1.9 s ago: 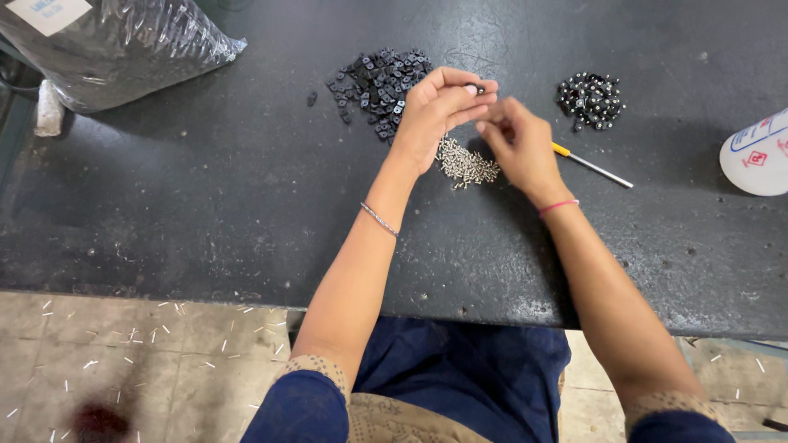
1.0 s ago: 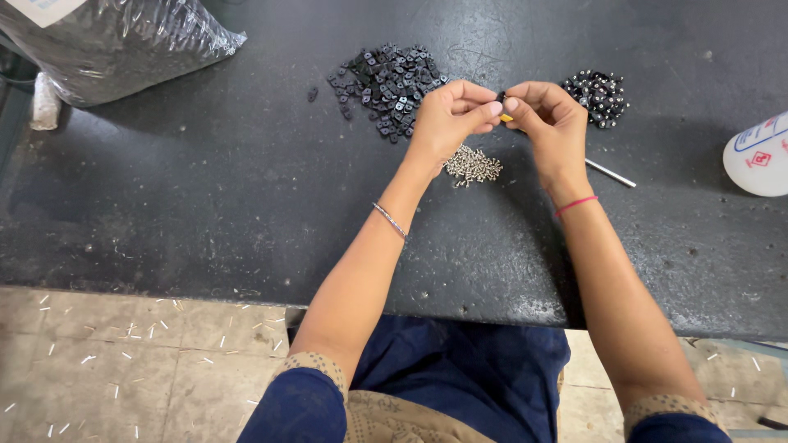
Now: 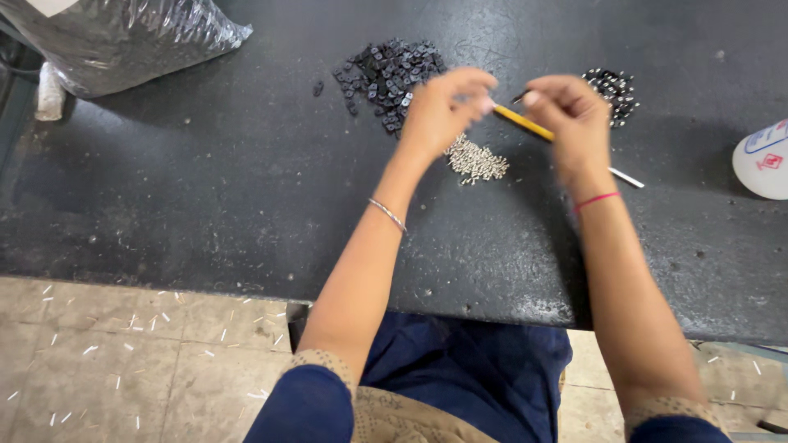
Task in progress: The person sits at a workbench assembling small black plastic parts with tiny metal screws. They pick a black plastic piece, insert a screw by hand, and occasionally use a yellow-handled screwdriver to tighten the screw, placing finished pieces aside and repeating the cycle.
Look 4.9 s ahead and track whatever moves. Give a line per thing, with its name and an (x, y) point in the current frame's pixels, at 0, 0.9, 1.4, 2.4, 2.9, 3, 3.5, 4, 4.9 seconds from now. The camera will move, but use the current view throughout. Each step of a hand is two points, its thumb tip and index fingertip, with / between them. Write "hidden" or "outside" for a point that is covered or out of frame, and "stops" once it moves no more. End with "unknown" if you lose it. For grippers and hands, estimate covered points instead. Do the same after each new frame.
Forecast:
small black plastic piece: hidden hidden (450, 98) (493, 102) (499, 102) (500, 102) (505, 103) (509, 104) (488, 73)
left hand: (484, 101)/(487, 84) (441, 104)/(434, 97) (446, 101)/(440, 94) (486, 107)/(487, 97) (494, 108)/(491, 100) (495, 109)/(493, 100) (499, 109)/(498, 101) (503, 109)/(502, 101) (479, 80)/(480, 72)
right hand: (531, 100)/(534, 90) (503, 124)/(499, 112) (471, 140)/(463, 129) (503, 104)/(507, 97) (507, 104)/(512, 100) (509, 102)/(513, 101) (512, 104)/(506, 93) (518, 103)/(510, 95) (489, 133)/(490, 116)

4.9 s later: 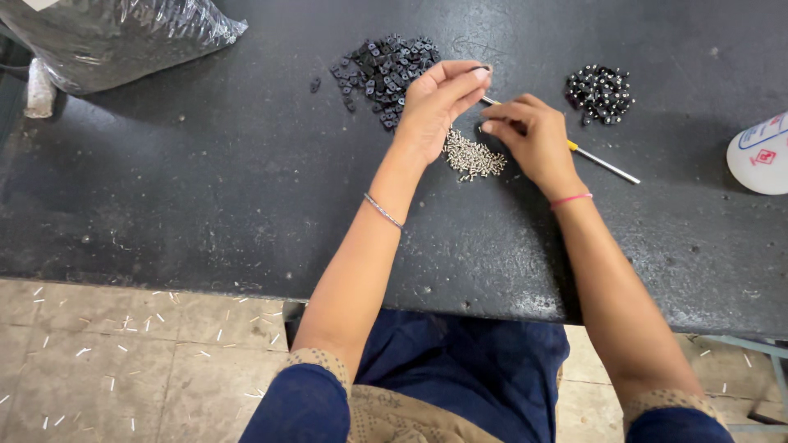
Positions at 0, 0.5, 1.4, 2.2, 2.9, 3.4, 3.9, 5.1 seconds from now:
small black plastic piece: (485, 68) (472, 58) (492, 82) (510, 98) (516, 109) hidden hidden hidden
left hand: (476, 75)/(476, 67) (469, 68)/(478, 55) (487, 91)/(490, 78) (502, 103)/(501, 95) (510, 113)/(512, 105) (423, 69)/(419, 60) (437, 88)/(449, 79) (457, 91)/(456, 77)
right hand: (486, 128)/(487, 112) (493, 116)/(495, 109) (514, 95)/(513, 86) (515, 100)/(520, 92) (519, 108)/(525, 105) (596, 78)/(600, 68) (542, 100)/(534, 93) (469, 129)/(465, 122)

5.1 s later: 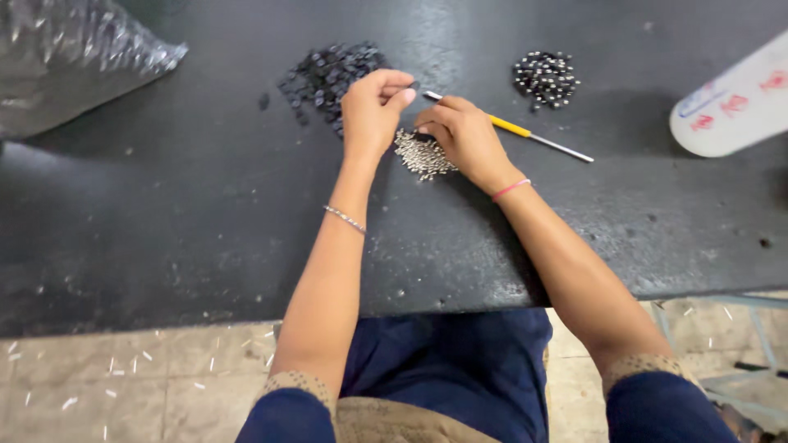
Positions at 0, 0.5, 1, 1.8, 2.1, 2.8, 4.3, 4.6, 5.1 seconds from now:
small black plastic piece: (414, 85) (444, 93) (452, 95) (441, 78) (409, 65) (441, 81) (458, 107) (455, 110) hidden
left hand: (410, 92)/(407, 78) (438, 100)/(432, 93) (448, 101)/(443, 94) (435, 87)/(432, 77) (405, 70)/(400, 69) (437, 89)/(434, 82) (451, 110)/(448, 102) (451, 112)/(449, 108) (335, 65)/(332, 58)
right hand: (426, 127)/(421, 122) (456, 96)/(455, 89) (458, 97)/(458, 89) (458, 98)/(453, 82) (426, 133)/(418, 123) (461, 96)/(462, 90) (463, 108)/(462, 100) (458, 109)/(464, 107) (585, 56)/(586, 46)

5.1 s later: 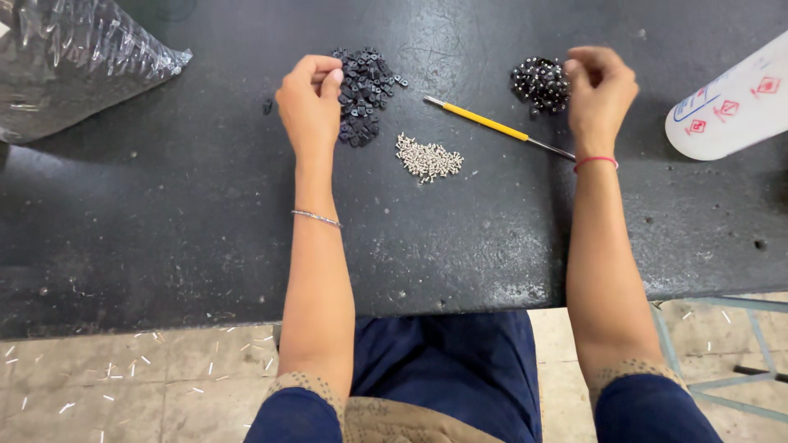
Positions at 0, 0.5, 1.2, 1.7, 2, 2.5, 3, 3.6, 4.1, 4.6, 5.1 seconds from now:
yellow-handled screwdriver: (502, 128) (502, 128) (522, 118) stops
small black plastic piece: hidden hidden hidden hidden hidden (446, 100) (453, 102) (462, 109) (428, 79) (427, 81) (449, 96)
left hand: (336, 70)/(333, 63) (368, 100)/(364, 85) (380, 112)/(369, 103) (376, 78)/(371, 78) (415, 91)/(417, 81) (441, 107)/(440, 99) (448, 108)/(446, 101) (457, 114)/(456, 108) (420, 79)/(417, 79) (425, 87)/(428, 72) (445, 103)/(443, 97)
right hand: (578, 62)/(579, 52) (516, 79)/(511, 73) (497, 107)/(497, 94) (442, 146)/(436, 135) (447, 129)/(447, 124) (462, 101)/(463, 94) (460, 102)/(462, 95) (463, 107)/(466, 102) (441, 141)/(436, 132) (444, 124)/(440, 120) (462, 99)/(463, 90)

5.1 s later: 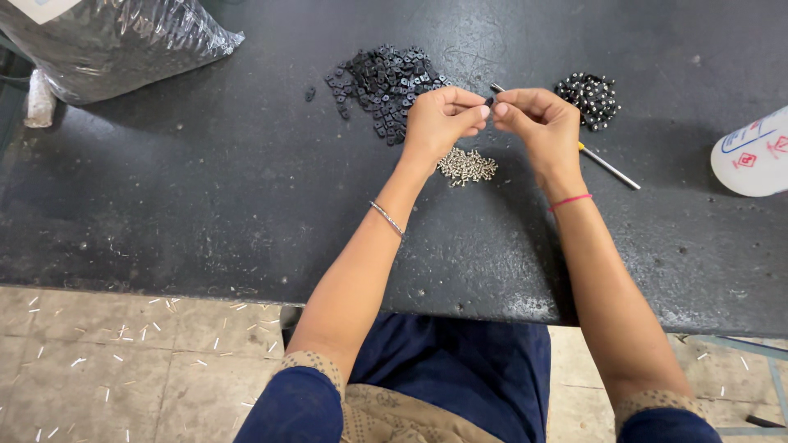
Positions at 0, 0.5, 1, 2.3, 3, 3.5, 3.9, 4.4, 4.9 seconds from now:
small black plastic piece: (489, 102) (492, 106) (499, 116) hidden hidden hidden hidden hidden hidden
small black plastic piece: hidden hidden hidden hidden (460, 96) (461, 99) (465, 102) (482, 105) (491, 109)
left hand: (484, 109)/(482, 103) (488, 113)/(488, 107) (494, 123)/(494, 116) (447, 109)/(445, 101) (456, 99)/(451, 89) (456, 105)/(456, 90) (458, 108)/(458, 94) (477, 113)/(474, 104) (485, 116)/(483, 109)
right hand: (502, 106)/(504, 98) (500, 108)/(502, 99) (501, 117)/(505, 109) (488, 133)/(485, 122) (476, 156)/(472, 148) (473, 155)/(469, 147) (474, 145)/(475, 138) (498, 109)/(499, 102) (498, 115)/(501, 101)

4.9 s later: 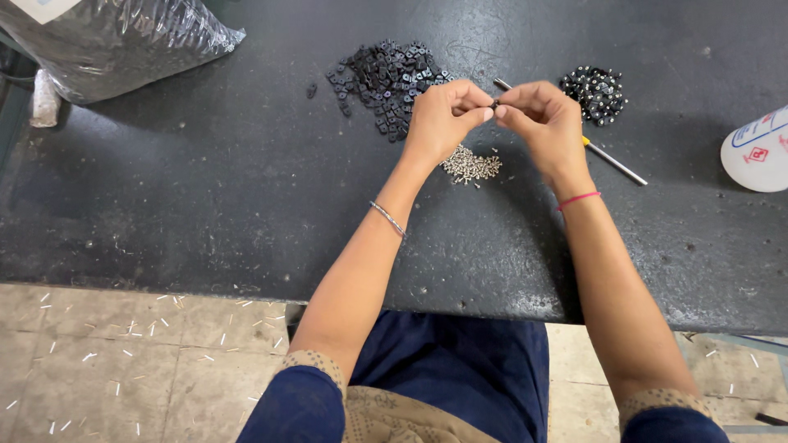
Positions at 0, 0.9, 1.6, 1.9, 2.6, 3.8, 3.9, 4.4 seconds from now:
small black plastic piece: (495, 105) (504, 110) (470, 71) (459, 67) (498, 98) (508, 113) (510, 114) hidden
left hand: (489, 111)/(487, 105) (499, 115)/(497, 110) (469, 80)/(465, 75) (460, 77)/(458, 69) (493, 108)/(491, 101) (504, 122)/(501, 117) (506, 122)/(502, 115) (452, 85)/(454, 69)
right hand: (503, 110)/(506, 96) (508, 107)/(513, 105) (503, 150)/(497, 135) (498, 156)/(492, 142) (506, 101)/(508, 95) (511, 114)/(509, 105) (510, 115)/(511, 107) (583, 85)/(578, 76)

